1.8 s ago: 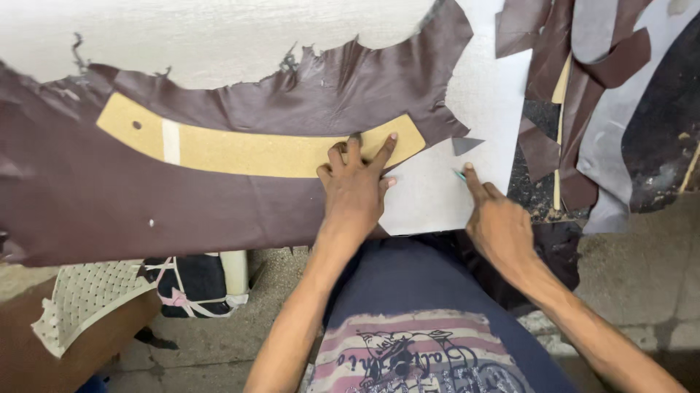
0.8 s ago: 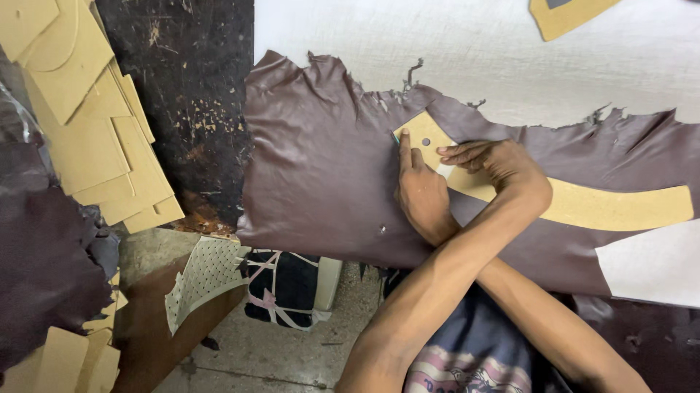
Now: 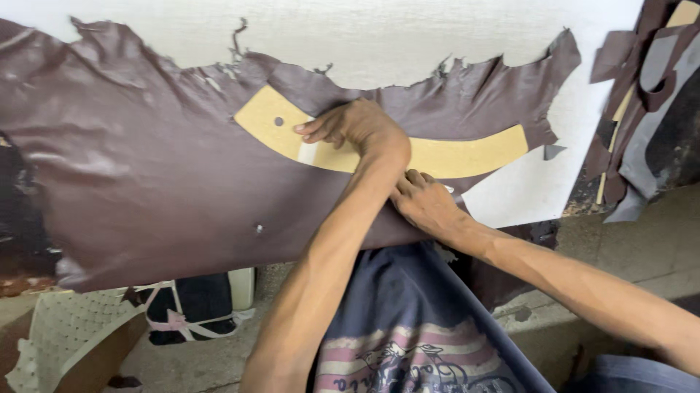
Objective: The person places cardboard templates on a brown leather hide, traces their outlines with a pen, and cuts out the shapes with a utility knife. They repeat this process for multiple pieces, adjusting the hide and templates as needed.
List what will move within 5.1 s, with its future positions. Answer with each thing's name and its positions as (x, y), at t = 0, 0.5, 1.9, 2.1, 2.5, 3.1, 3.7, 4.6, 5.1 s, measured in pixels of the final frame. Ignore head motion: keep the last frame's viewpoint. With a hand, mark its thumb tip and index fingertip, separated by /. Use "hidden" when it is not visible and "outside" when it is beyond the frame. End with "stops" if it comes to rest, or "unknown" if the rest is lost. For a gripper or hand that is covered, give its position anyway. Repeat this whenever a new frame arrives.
long curved cardboard template: (383, 158) (407, 136) hidden hidden hidden outside stops
teal utility knife: (421, 186) hidden (537, 155) (639, 155) (686, 116) (510, 178) (521, 108) (451, 122) outside
curved grey-backed leather strip: (640, 131) (640, 131) (640, 131) (640, 131) outside (439, 186) (402, 122) (331, 127) (569, 54)
curved brown leather piece with grey back: hidden hidden (358, 119) (358, 119) (358, 119) (358, 119) (355, 113) (348, 103) (589, 5)
left hand: (337, 129)/(315, 119) (354, 137)/(303, 102) (3, 168)/outside (329, 168)/(307, 128) (545, 197)/(531, 172) (316, 153)/(288, 127) (267, 106)/(209, 89) (278, 99)/(233, 80) (304, 147)/(269, 126)
right hand: (402, 200)/(384, 172) (551, 148)/(510, 136) (541, 162)/(537, 159) (613, 151)/(629, 159) (649, 128)/(659, 136) (500, 198)/(499, 185) (497, 122)/(524, 112) (426, 123)/(439, 132) outside

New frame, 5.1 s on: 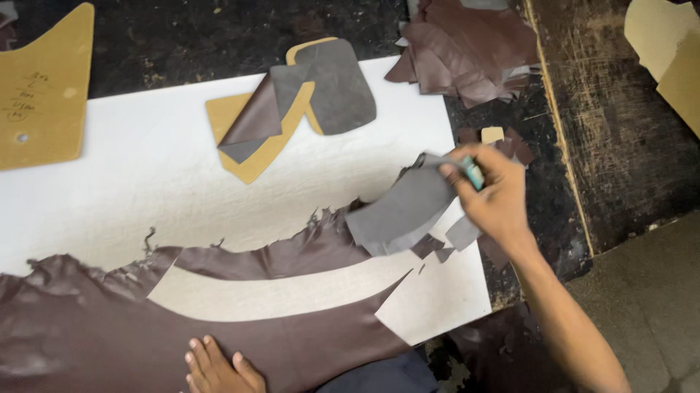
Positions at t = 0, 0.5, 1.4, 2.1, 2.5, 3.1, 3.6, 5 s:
teal utility knife: (472, 175) (538, 150) (426, 228) (371, 242) (283, 284) (295, 289) (372, 264) (273, 332)
curved grey-backed leather strip: (402, 238) (480, 80) (480, 80) hidden hidden hidden hidden hidden
curved brown leather piece with grey back: (399, 207) (502, 55) hidden hidden hidden hidden hidden hidden
ragged brown leather offcut: (317, 246) (317, 246) (378, 261) (359, 263) (353, 267) (365, 265) (390, 248) (387, 246)
right hand: (448, 169)/(452, 161) (519, 151)/(520, 152) (412, 228)/(424, 239) (368, 239)/(379, 245) (307, 290)/(287, 277) (312, 293)/(273, 278) (398, 285)/(371, 252) (284, 358)/(287, 317)

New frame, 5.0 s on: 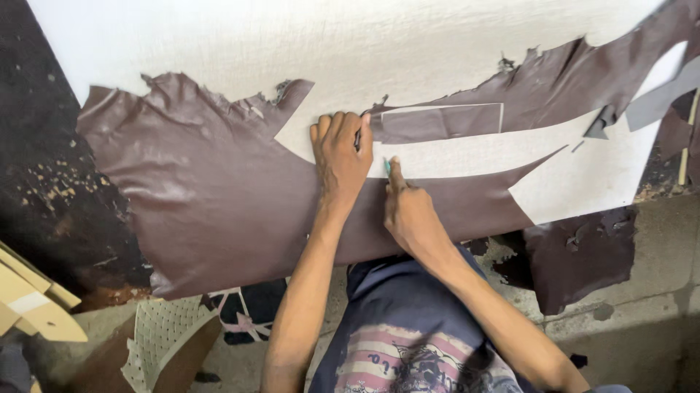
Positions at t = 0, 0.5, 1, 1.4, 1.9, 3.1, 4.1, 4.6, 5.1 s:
teal utility knife: (387, 167) (506, 126) (612, 170) outside (636, 47) (561, 117) (480, 94) (530, 108) (425, 150)
ragged brown leather offcut: (536, 93) (524, 89) (524, 89) (536, 106) (487, 117) (435, 124) (424, 111) (443, 104) (443, 104)
small rectangular leather strip: (441, 122) (448, 123) (554, 158) outside stops
left hand: (367, 117)/(360, 130) (474, 137)/(469, 115) (594, 166)/(576, 161) (566, 96)/(546, 77) (470, 130)/(460, 132) (522, 160)/(508, 114) (407, 131)/(394, 87) stops
right hand: (397, 194)/(405, 155) (496, 134)/(504, 127) (593, 155)/(584, 153) outside (596, 70)/(631, 48) (545, 114)/(553, 128) (488, 108)/(457, 82) (536, 127)/(536, 88) (426, 173)/(438, 130)

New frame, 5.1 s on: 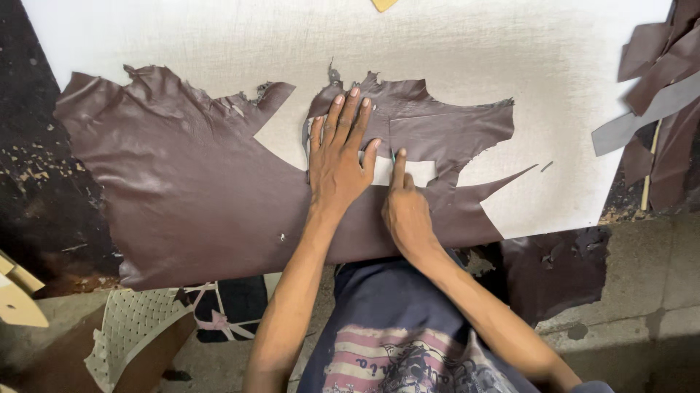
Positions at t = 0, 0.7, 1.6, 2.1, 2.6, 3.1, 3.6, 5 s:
teal utility knife: (394, 166) (413, 156) (526, 116) (510, 116) (495, 116) (513, 171) (580, 171) (514, 169)
large brown leather hide: (262, 213) (262, 213) (262, 213) (262, 213) (262, 213) (262, 213) (262, 213) (293, 203)
ragged brown leather offcut: (410, 126) (392, 116) (373, 109) (373, 109) (373, 109) (373, 109) (373, 109) hidden
small rectangular leather strip: hidden hidden (469, 118) (469, 118) (469, 118) (476, 129) (632, 142) (631, 81)
left hand: (376, 142)/(366, 101) (390, 165)/(384, 132) (498, 156)/(507, 118) (472, 162)/(477, 127) (470, 146)/(485, 114) (479, 136)/(493, 115) (567, 144)/(560, 133) (221, 209)/(215, 192)
right hand: (393, 188)/(406, 149) (422, 174)/(390, 142) (537, 137)/(534, 100) (521, 128)/(501, 90) (489, 136)/(504, 108) (510, 187)/(520, 162) (570, 154)/(572, 149) (496, 183)/(512, 173)

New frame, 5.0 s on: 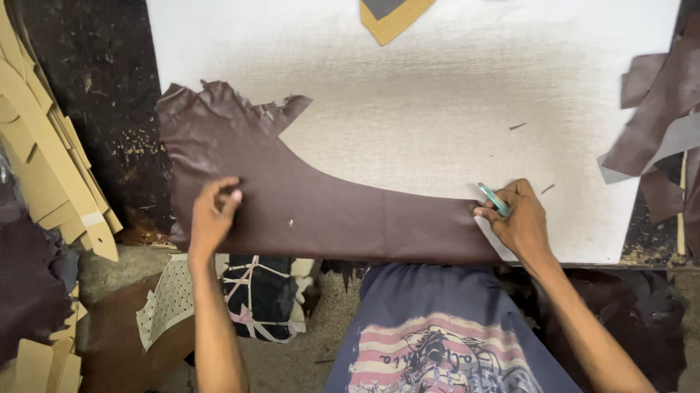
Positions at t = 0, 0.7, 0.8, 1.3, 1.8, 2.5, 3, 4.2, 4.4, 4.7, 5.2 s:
teal utility knife: (493, 200) (489, 94) (494, 87) (524, 178) (543, 191) (584, 198) (611, 197) (600, 189) (596, 188) (599, 188) (507, 176)
large brown leather hide: (301, 207) (300, 181) (298, 178) (307, 180) (305, 183) (307, 182) (310, 173) (316, 185) (313, 179) stops
triangular cardboard template: (392, 22) (392, 22) (392, 22) (392, 22) (392, 22) (392, 22) outside (417, 144) (417, 148) (423, 153) (421, 154)
left hand: (239, 198)/(238, 184) (201, 96)/(192, 94) (193, 102)/(180, 92) (167, 217)/(163, 221) (210, 184)/(176, 176) (464, 154)/(475, 127) (400, 18)/outside (391, 175)/(386, 161) (387, 179)/(382, 163) (389, 181)/(384, 167) (388, 182)/(381, 171)
right hand: (474, 211)/(492, 204) (481, 99)/(486, 107) (487, 96)/(498, 94) (505, 180)/(524, 183) (523, 191)/(533, 197) (572, 188)/(561, 196) (597, 188)/(582, 194) (587, 178)/(573, 181) (583, 174)/(569, 179) (586, 174)/(572, 179) (492, 165)/(486, 165)

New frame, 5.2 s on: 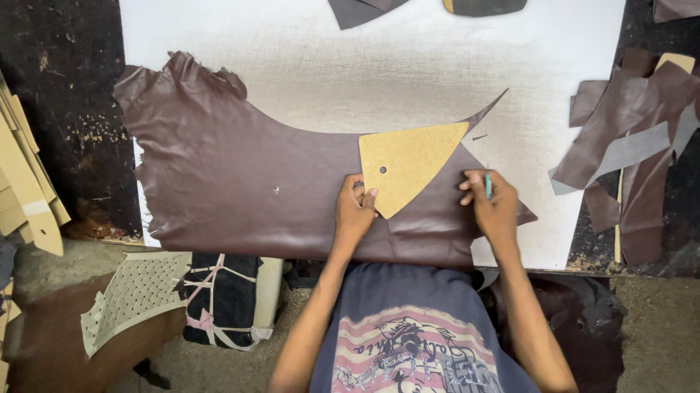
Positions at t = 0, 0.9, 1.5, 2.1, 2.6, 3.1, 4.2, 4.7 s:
teal utility knife: (488, 186) (467, 172) (455, 183) (455, 188) (456, 186) (456, 183) (439, 147) (429, 140)
triangular cardboard template: (407, 164) (418, 150) (411, 156) (411, 160) (410, 160) (409, 160) (414, 161) (411, 145)
left hand: (375, 189)/(369, 178) (377, 197)/(366, 148) (376, 202)/(369, 161) (375, 204)/(371, 161) (378, 204)/(373, 161) (378, 205)/(373, 162) (385, 214)/(379, 198) (419, 207)/(398, 179)
right hand: (474, 175)/(468, 176) (435, 173)/(450, 159) (427, 181)/(440, 164) (428, 184)/(439, 169) (431, 184)/(441, 169) (427, 180)/(443, 164) (417, 176)/(446, 130) (413, 168)/(435, 131)

